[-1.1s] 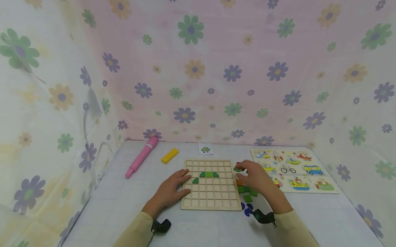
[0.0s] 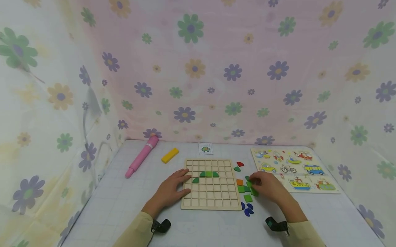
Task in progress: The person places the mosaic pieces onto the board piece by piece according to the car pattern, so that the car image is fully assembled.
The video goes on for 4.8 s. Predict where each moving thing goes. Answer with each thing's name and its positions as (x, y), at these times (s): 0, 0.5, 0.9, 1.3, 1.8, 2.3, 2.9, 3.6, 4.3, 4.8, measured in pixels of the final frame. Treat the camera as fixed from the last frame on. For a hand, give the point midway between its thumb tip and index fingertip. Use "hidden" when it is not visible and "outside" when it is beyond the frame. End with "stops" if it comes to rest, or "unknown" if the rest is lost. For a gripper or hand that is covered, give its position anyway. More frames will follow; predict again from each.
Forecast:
light green square tile: (249, 185) (249, 183) (249, 183) (249, 183) (247, 181) (243, 179) (228, 175) (213, 174) (204, 177) (203, 179)
right hand: (254, 185) (254, 185) (253, 185) (253, 185) (251, 183) (247, 181) (232, 177) (218, 177) (208, 179) (206, 182)

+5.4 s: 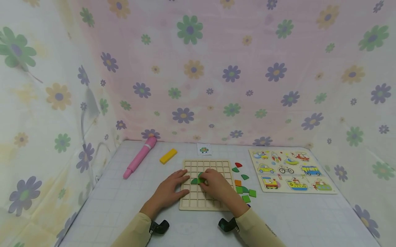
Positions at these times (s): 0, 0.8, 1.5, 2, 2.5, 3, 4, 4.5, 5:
right hand: (203, 183) (203, 184) (210, 179) (224, 177) (234, 176) (240, 180) (240, 183) (240, 183) (238, 181)

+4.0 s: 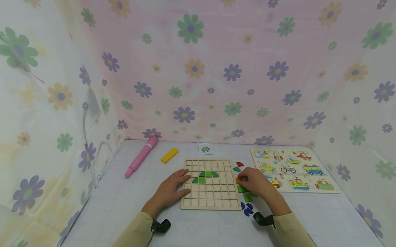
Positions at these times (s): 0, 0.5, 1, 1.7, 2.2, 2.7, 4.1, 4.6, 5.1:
orange square tile: (239, 180) (238, 180) (237, 178) (230, 177) (225, 175) (220, 175) (210, 179) stops
right hand: (242, 183) (242, 182) (239, 180) (234, 179) (229, 178) (222, 177) (211, 182) stops

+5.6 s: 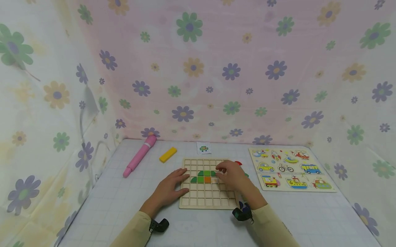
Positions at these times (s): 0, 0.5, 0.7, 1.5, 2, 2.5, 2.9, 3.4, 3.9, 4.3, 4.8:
red quarter-circle tile: (238, 163) (238, 163) (238, 163) (239, 163) (240, 164) (243, 166) (244, 166) (244, 165) (238, 163) (232, 164) (226, 167)
right hand: (219, 173) (240, 162) (243, 162) (244, 166) (243, 167) (245, 169) (245, 168) (245, 167) (240, 164) (235, 165) (228, 169)

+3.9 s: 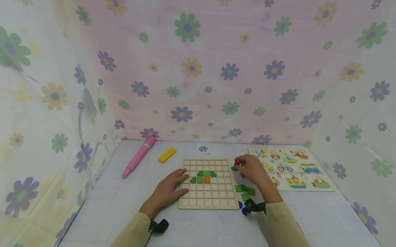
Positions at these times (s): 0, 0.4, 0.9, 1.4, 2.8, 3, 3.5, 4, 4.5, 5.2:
red quarter-circle tile: (238, 163) (232, 164) (225, 167) (220, 171) (214, 178) stops
right hand: (239, 164) (234, 165) (228, 169) (221, 173) (215, 181) (215, 182) (217, 180) (229, 170) (243, 166) (249, 174)

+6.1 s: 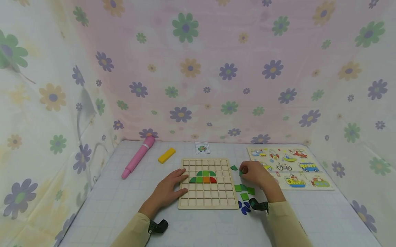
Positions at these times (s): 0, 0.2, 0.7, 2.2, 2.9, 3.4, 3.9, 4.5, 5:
dark green quarter-circle tile: (243, 171) (243, 170) (237, 169) (222, 175) (220, 179) stops
right hand: (245, 175) (244, 174) (240, 171) (224, 179) (223, 181) (224, 178) (240, 166) (238, 170) (238, 171)

